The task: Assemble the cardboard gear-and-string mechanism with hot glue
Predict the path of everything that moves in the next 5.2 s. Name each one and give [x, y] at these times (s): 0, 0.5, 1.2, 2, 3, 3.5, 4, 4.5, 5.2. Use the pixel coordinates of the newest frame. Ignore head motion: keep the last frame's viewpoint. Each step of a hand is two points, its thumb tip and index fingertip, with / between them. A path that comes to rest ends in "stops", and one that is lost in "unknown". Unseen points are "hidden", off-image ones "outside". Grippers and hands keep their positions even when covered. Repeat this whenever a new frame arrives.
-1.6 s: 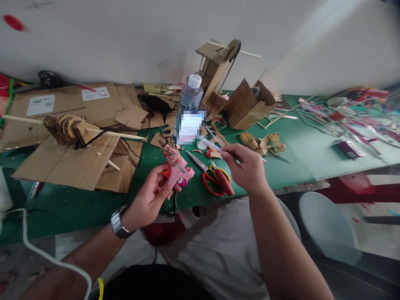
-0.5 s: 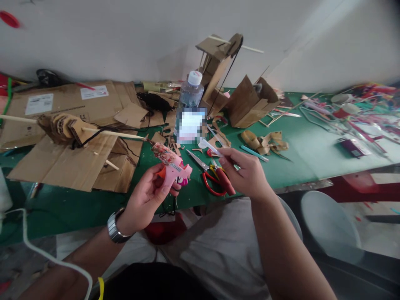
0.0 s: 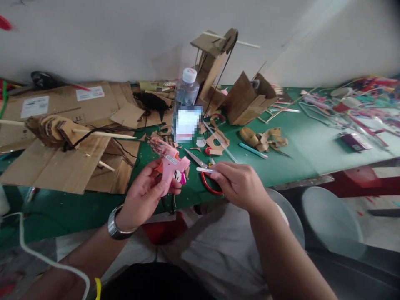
pink hot glue gun: [169, 161] [169, 162] [173, 161] [172, 162] [169, 169] [176, 178] [181, 178] [200, 180] [211, 173]
translucent glue stick: [211, 172] [202, 172] [200, 174] [199, 174] [232, 123] [230, 135] [255, 167] stops
left hand: [166, 179]/[165, 162] [169, 183]/[165, 165] [170, 181]/[170, 164] [171, 182]/[168, 167] [165, 189]/[165, 174] [169, 196]/[169, 181] [174, 201]/[174, 183] [190, 205]/[183, 192] [111, 210]/[77, 225]
right hand: [209, 173]/[207, 175] [204, 175]/[194, 169] [205, 178]/[197, 174] [204, 177]/[197, 174] [236, 128]/[230, 127] [229, 135]/[228, 128] [203, 162]/[198, 153] [190, 197]/[179, 188] [211, 178]/[195, 172]

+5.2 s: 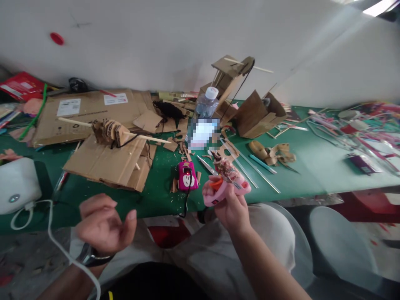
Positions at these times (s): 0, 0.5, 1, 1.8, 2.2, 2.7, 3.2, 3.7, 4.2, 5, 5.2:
pink hot glue gun: [229, 181] [234, 176] [234, 176] [230, 161] [228, 145] [199, 145] [202, 146] [222, 153] [216, 153] [201, 155] [200, 154]
cardboard gear mechanism with wooden axle: [111, 155] [114, 153] [138, 158] [138, 169] [138, 169] [141, 170] [139, 169] [135, 168] [134, 169] [133, 173] [131, 175]
black string loop: [132, 138] [137, 136] [158, 142] [154, 149] [154, 149] [154, 149] [154, 149] [154, 149] [154, 149] [154, 159] [153, 156]
left hand: [135, 206]/[112, 214] [116, 175]/[109, 167] [130, 181]/[123, 165] [105, 195]/[74, 160] [140, 153]/[146, 119] [147, 148]/[151, 136] [149, 152]/[150, 133] [134, 151]/[140, 135] [140, 159]/[140, 143] [133, 164]/[144, 135] [127, 159]/[140, 140]
right hand: [229, 185]/[212, 178] [233, 175]/[219, 172] [232, 179]/[219, 171] [231, 169]/[211, 157] [230, 142]/[201, 145] [199, 140]/[172, 141] [200, 140]/[176, 137] [229, 152]/[200, 159] [221, 151]/[193, 157] [204, 155]/[179, 155] [203, 155]/[180, 152]

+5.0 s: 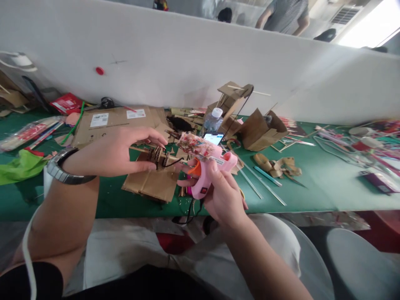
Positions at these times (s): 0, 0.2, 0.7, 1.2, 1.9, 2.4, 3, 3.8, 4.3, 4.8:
pink hot glue gun: [208, 160] [208, 159] [218, 155] [247, 155] [244, 162] [208, 206] [227, 193] [225, 184] [220, 181] [220, 175]
black string loop: [175, 162] [174, 160] [178, 156] [179, 150] [181, 155] [170, 172] [172, 176] [178, 175] stops
left hand: [156, 166]/[165, 144] [154, 161]/[163, 148] [162, 159]/[163, 147] [162, 157]/[162, 143] stops
right hand: [211, 159]/[192, 159] [210, 159]/[193, 157] [217, 159]/[203, 152] [256, 159]/[228, 153] [253, 158]/[223, 165] [211, 206]/[196, 201] [233, 193]/[207, 194] [230, 181]/[211, 184] [222, 178]/[207, 177] [221, 174]/[202, 178]

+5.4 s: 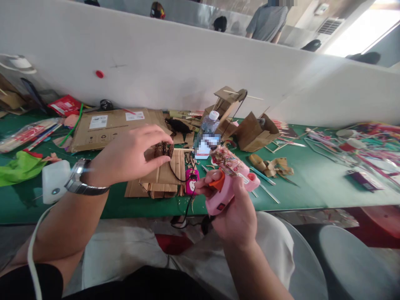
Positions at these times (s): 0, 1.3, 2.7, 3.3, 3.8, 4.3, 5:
pink hot glue gun: [232, 175] [224, 140] [260, 160] [241, 153] [208, 115] [201, 103] [219, 99]
black string loop: [177, 175] [168, 175] [174, 167] [170, 143] [158, 110] [149, 100] [174, 111]
left hand: [168, 155]/[171, 145] [160, 145]/[162, 150] [161, 140]/[163, 145] [163, 133]/[171, 130] [140, 128]/[154, 118] [132, 120]/[131, 108] [162, 158]/[161, 121]
right hand: [238, 173]/[212, 177] [233, 131]/[215, 140] [278, 159]/[243, 169] [252, 149]/[226, 156] [222, 105]/[194, 119] [217, 85]/[185, 101] [231, 87]/[215, 96]

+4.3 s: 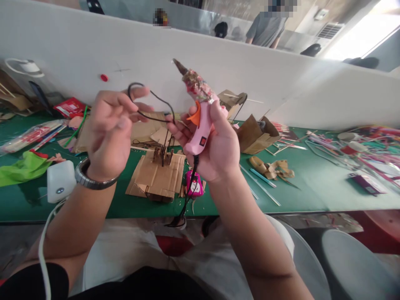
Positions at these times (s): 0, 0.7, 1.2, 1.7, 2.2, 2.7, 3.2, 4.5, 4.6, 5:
pink hot glue gun: [202, 107] [219, 103] [219, 117] [232, 117] [232, 124] [223, 136] [222, 137] [219, 142] stops
cardboard gear mechanism with wooden axle: [157, 172] [157, 174] [156, 174] [158, 173] [164, 170] [165, 170] stops
black string loop: [153, 104] [176, 114] [186, 129] [192, 135] [193, 139] hidden hidden [169, 162] [169, 162] [165, 163]
left hand: [138, 122]/[137, 112] [164, 159]/[163, 123] [162, 157]/[170, 139] [163, 155]/[170, 148] [166, 170]/[163, 169] [176, 185]/[171, 164] [174, 184]/[171, 167] [171, 178]/[169, 176] [170, 178]/[168, 180] [177, 184]/[170, 176]
right hand: [217, 91]/[187, 105] [230, 91]/[215, 100] [223, 106]/[215, 113] [239, 110]/[227, 117] [239, 115]/[223, 127] [228, 129]/[211, 135] [226, 131]/[209, 139] [221, 136]/[207, 142] [222, 136]/[207, 142] [223, 137]/[211, 140]

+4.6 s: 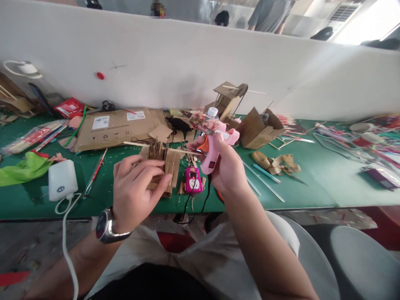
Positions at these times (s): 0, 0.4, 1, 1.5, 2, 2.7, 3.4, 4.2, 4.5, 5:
pink hot glue gun: [214, 136] [215, 136] [215, 142] [213, 141] [213, 139] [211, 153] outside outside outside outside
cardboard gear mechanism with wooden axle: [159, 166] [158, 165] [153, 169] [153, 169] [153, 169] [153, 169] [150, 170] stops
black string loop: [164, 158] [159, 159] [149, 167] [149, 168] [149, 169] [170, 188] [174, 89] [187, 71] [189, 77] [171, 59]
left hand: [165, 175]/[162, 177] [172, 181]/[164, 173] [142, 182]/[146, 177] [137, 177]/[142, 182] [140, 191]/[143, 187] [176, 261]/[192, 236] [149, 157]/[155, 133] [155, 154]/[157, 146] [154, 155]/[158, 138] [156, 147]/[156, 150]
right hand: [216, 129]/[202, 136] [218, 130]/[206, 134] [219, 136]/[203, 145] [217, 137]/[202, 144] [218, 134]/[203, 143] [224, 148]/[192, 162] outside outside outside unknown

